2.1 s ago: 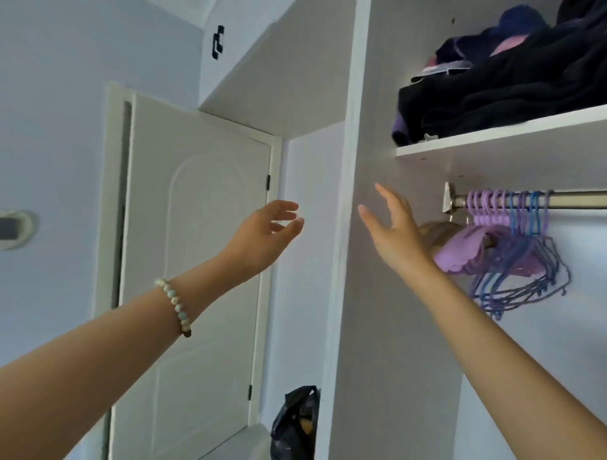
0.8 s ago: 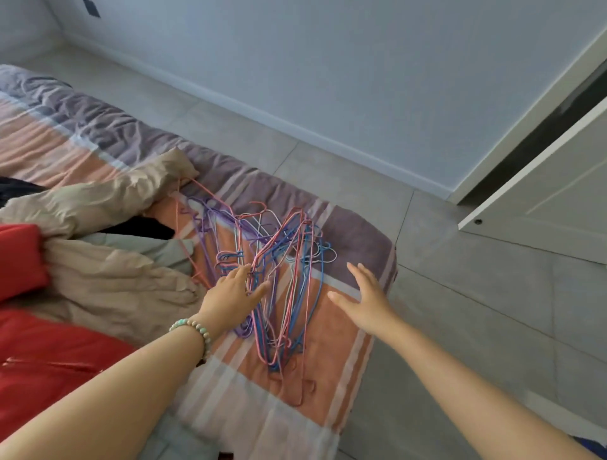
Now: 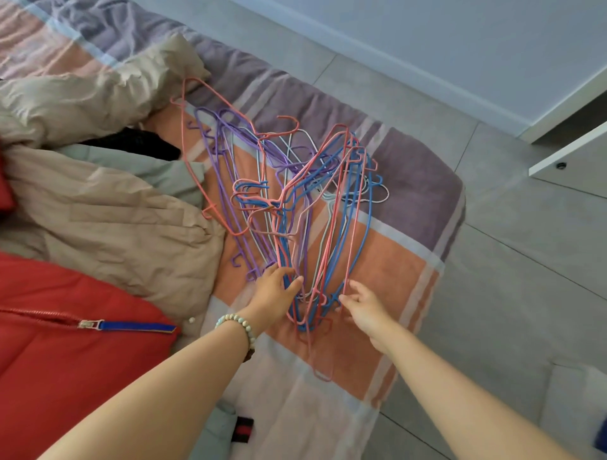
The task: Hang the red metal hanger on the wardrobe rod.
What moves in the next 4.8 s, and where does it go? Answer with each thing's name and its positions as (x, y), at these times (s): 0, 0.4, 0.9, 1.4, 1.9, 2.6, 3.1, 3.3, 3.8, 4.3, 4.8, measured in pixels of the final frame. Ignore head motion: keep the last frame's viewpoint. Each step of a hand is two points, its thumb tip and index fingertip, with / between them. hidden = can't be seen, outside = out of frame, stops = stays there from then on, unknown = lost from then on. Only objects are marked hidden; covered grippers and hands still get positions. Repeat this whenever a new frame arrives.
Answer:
dusty red metal hanger: (321, 237) (342, 226) hidden hidden hidden hidden hidden hidden hidden hidden hidden
left hand: (302, 277)/(297, 275) (306, 262)/(311, 261) unknown
right hand: (337, 298)/(341, 283) (346, 288)/(346, 274) outside unknown

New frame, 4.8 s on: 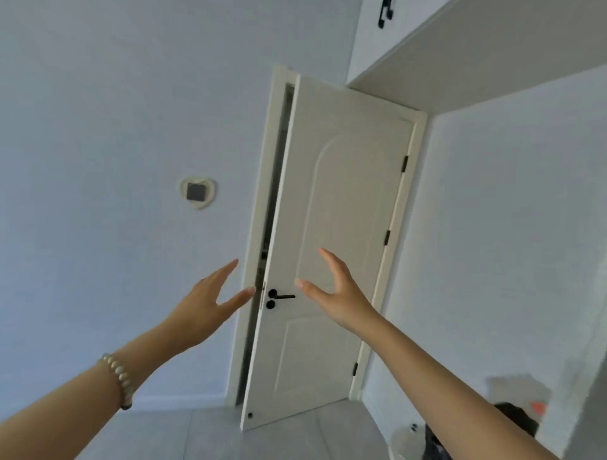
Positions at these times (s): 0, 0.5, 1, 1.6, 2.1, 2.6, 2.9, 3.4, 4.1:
red metal hanger: hidden hidden outside outside outside outside (142, 358) (330, 311) outside
left hand: (253, 285)/(239, 253) outside outside outside outside outside (46, 434)/outside (230, 298)/(220, 329) outside
right hand: (299, 277)/(320, 243) outside/(86, 418) outside outside outside outside (82, 448)/(81, 448) (261, 297)/(255, 294) outside

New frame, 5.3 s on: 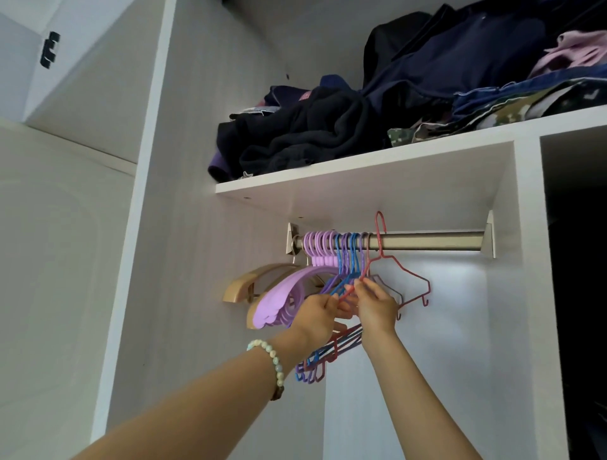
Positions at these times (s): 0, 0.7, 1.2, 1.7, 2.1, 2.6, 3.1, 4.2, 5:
red metal hanger: (379, 289) (367, 311) (375, 305) stops
left hand: (333, 294)/(349, 311) (288, 287)/(293, 300) outside unknown
right hand: (358, 282)/(356, 279) (335, 274)/(342, 265) (16, 251)/(66, 222) unknown

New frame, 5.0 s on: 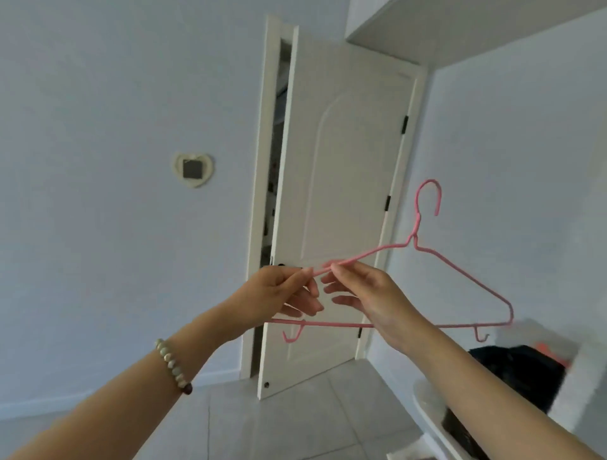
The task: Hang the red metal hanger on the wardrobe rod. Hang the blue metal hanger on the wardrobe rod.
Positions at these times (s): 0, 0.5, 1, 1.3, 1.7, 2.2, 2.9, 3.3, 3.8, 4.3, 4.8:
pink metal hanger: (403, 287) outside outside outside outside outside outside stops
left hand: (311, 268)/(317, 296) outside outside outside outside outside outside (322, 227)/(307, 214) outside outside outside
right hand: (333, 265)/(321, 268) outside outside outside outside outside outside (388, 218)/(394, 193) (88, 434)/(122, 386) outside outside

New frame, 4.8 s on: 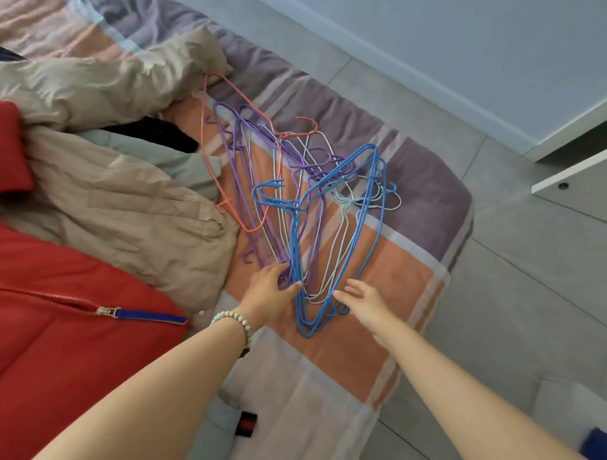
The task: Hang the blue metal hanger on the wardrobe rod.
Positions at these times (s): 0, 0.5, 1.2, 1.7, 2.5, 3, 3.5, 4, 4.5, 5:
left hand: (300, 280)/(288, 263) (295, 288)/(289, 284) unknown
right hand: (332, 292)/(346, 280) (325, 308)/(332, 296) outside unknown

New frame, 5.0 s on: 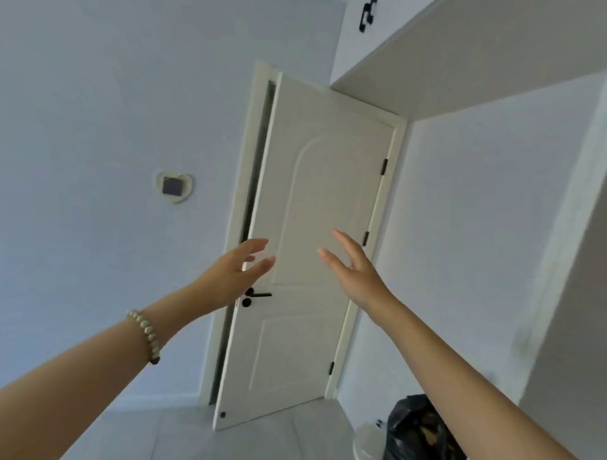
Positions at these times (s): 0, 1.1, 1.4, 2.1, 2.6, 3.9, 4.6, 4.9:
left hand: (274, 255)/(270, 238) outside outside outside outside (547, 303)/(546, 360) outside outside
right hand: (320, 245)/(330, 223) outside outside outside outside (566, 307)/(534, 311) outside outside

